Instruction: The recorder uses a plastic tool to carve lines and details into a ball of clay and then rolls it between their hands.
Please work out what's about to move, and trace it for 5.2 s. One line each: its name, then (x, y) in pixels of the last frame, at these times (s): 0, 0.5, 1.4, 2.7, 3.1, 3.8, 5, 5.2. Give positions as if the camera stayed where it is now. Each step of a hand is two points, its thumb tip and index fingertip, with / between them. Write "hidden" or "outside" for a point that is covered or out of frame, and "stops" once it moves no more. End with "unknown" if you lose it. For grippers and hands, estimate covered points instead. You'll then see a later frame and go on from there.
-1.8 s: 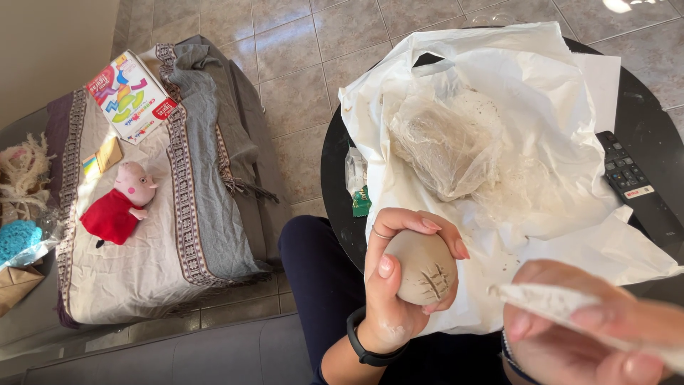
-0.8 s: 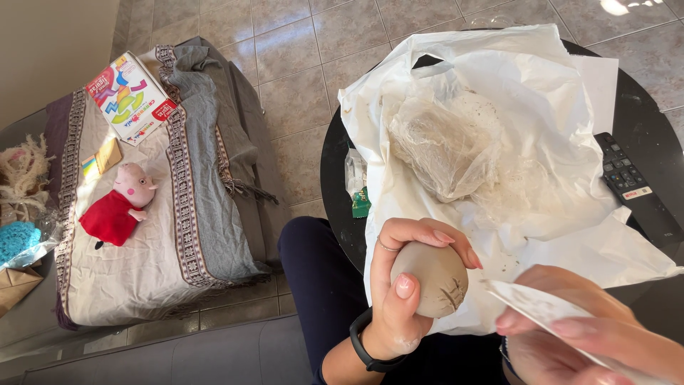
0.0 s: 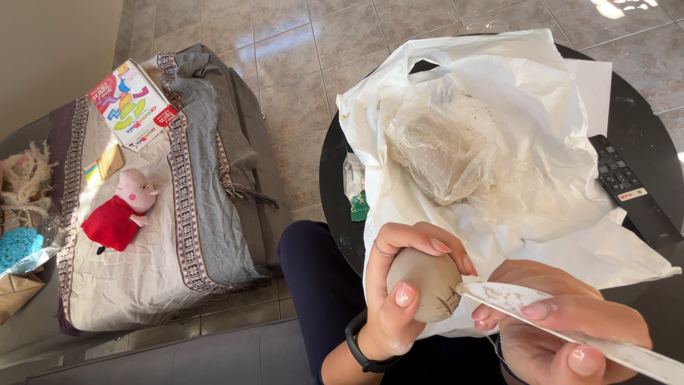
gray clay ball: (425, 284) (419, 272) (409, 258) (388, 244) (426, 249) (392, 240) (410, 267) (401, 261)
white plastic knife: (572, 328) (541, 321) (468, 200) (463, 191) stops
left hand: (410, 285)/(434, 249) (404, 271)/(426, 237) (370, 242)/(405, 223) (355, 226)/(383, 212) (396, 227)/(426, 216) (357, 228)/(386, 206) (378, 259)/(398, 227) (373, 249)/(378, 214)
right hand: (591, 341)/(557, 301) (538, 317)/(512, 310) (464, 236)/(471, 186) (612, 283)/(592, 274) (516, 285)/(471, 245) (451, 348)/(416, 258) (447, 282)/(424, 230) (434, 295)/(417, 241)

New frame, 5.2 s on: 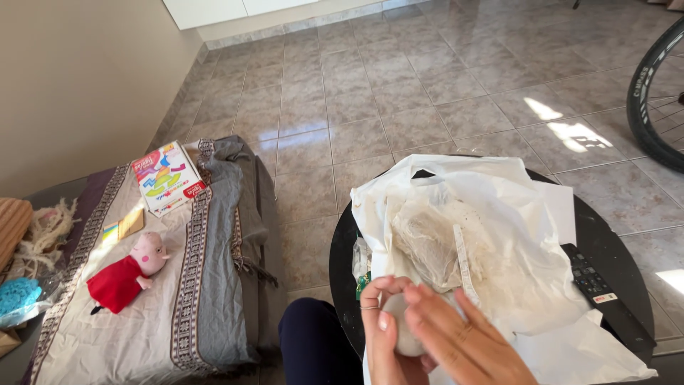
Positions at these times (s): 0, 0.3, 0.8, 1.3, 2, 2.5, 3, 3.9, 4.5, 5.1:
gray clay ball: (406, 326) (393, 313) (390, 312) (387, 318) (404, 323) (396, 339) (419, 315) (478, 355) (450, 347) (441, 344)
left hand: (382, 311)/(387, 281) (363, 301)/(377, 273) (364, 301)/(370, 264) (359, 309)/(366, 265) (379, 313)/(378, 253) (350, 325)/(375, 263) (392, 333)/(398, 286) (425, 311)/(466, 296) (423, 299)/(442, 297) (428, 348)/(426, 286)
right hand: (437, 359)/(424, 305) (433, 359)/(411, 318) (433, 360)/(410, 323) (422, 367)/(401, 343) outside/(420, 325) outside/(425, 313) (474, 326)/(451, 286) (571, 349)/(524, 370) unknown

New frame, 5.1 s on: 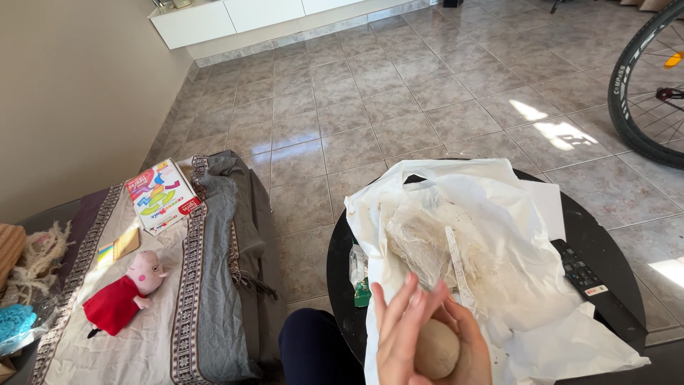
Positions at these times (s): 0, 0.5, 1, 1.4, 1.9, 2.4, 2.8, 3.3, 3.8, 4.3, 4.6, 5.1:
gray clay ball: (435, 349) (464, 360) (431, 369) (437, 374) (481, 359) (427, 355) (381, 351) (420, 362) (450, 369) (423, 360) (489, 371) (459, 372)
left hand: (420, 355)/(417, 293) (409, 320)/(441, 290) (405, 316)/(421, 340) outside/(439, 342) (370, 352)/(397, 318) (351, 374)/outside (324, 319)/(336, 264) (349, 326)/(380, 270) (410, 318)/(453, 307) (385, 357)/(417, 339) (398, 379)/(406, 361) (427, 321)/(452, 338)
right hand: (457, 340)/(427, 335) (537, 353)/(497, 378) outside/(463, 371) (457, 308)/(411, 295) (514, 318)/(486, 330) (547, 375)/(497, 360) (418, 360)/(397, 291) outside (462, 375)/(450, 345) (458, 305)/(389, 265) (493, 307)/(489, 342) (543, 334)/(494, 321)

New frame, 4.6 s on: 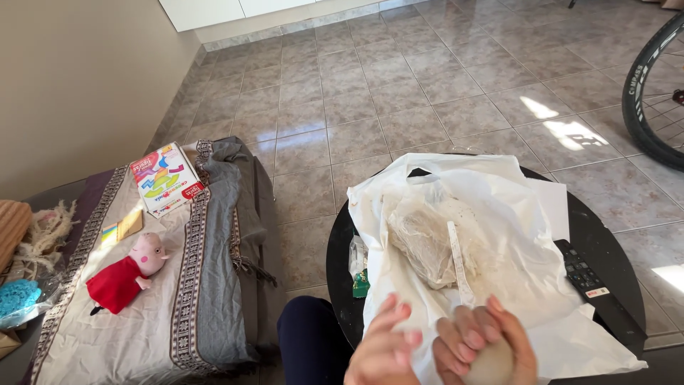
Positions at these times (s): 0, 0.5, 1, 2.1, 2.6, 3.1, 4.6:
gray clay ball: (488, 361) (458, 362) (436, 360) (444, 342) (442, 357) (469, 372) (474, 375)
left hand: (399, 364)/(407, 347) (428, 311)/(453, 328) (381, 350)/(408, 333) (423, 304)/(438, 291) (461, 343)/(443, 309) (422, 365)/(420, 362) (399, 359)/(400, 336)
right hand: (495, 300)/(490, 333) (544, 326)/(496, 312) (467, 311)/(431, 297) (616, 345)/(568, 382) (479, 294)/(429, 274) (476, 304)/(482, 345) (488, 311)/(477, 336)

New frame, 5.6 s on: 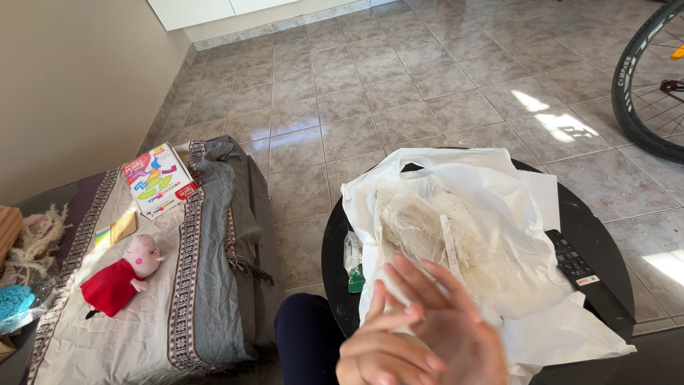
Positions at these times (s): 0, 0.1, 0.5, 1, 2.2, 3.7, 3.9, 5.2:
gray clay ball: (429, 349) (425, 348) (428, 350) (430, 352) (392, 352) (372, 338) (398, 362) (429, 365)
left hand: (391, 361)/(416, 372) (417, 362)/(429, 367) (375, 356)/(372, 310) (397, 293)/(422, 316) (359, 321)/(390, 332) (320, 323)/(328, 285) (336, 323)/(344, 264) (388, 323)/(432, 349)
right hand: (477, 315)/(434, 270) (463, 319)/(420, 273) (456, 370)/(416, 380) (527, 352)/(481, 309) (397, 341)/(387, 271) (357, 374)/(375, 280) (375, 371)/(385, 324) (483, 361)/(473, 327)

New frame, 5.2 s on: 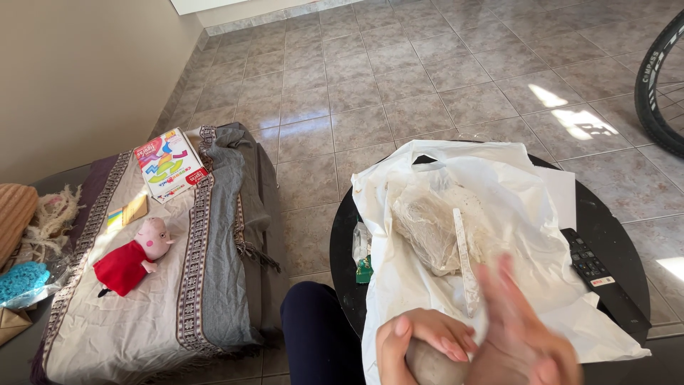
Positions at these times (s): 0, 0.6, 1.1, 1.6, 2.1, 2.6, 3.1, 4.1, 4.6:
gray clay ball: (436, 361) (445, 368) (447, 333) (438, 363) (438, 360) (438, 358) (435, 338) (409, 354) (452, 360)
left hand: (396, 317)/(439, 345) (351, 294)/(369, 259) (403, 282)/(444, 284) (393, 309)/(436, 297) (353, 301)/(381, 254) (402, 293)/(425, 316) (423, 367)/(440, 352) (372, 318)/(406, 333) (417, 358)/(412, 366)
right hand: (493, 360)/(484, 325) (421, 348)/(414, 350) (517, 348)/(455, 282) (411, 323)/(454, 330) (399, 364)/(405, 355) (515, 338)/(481, 280) (464, 300)/(430, 295) (560, 363)/(520, 317) (470, 302)/(455, 325)

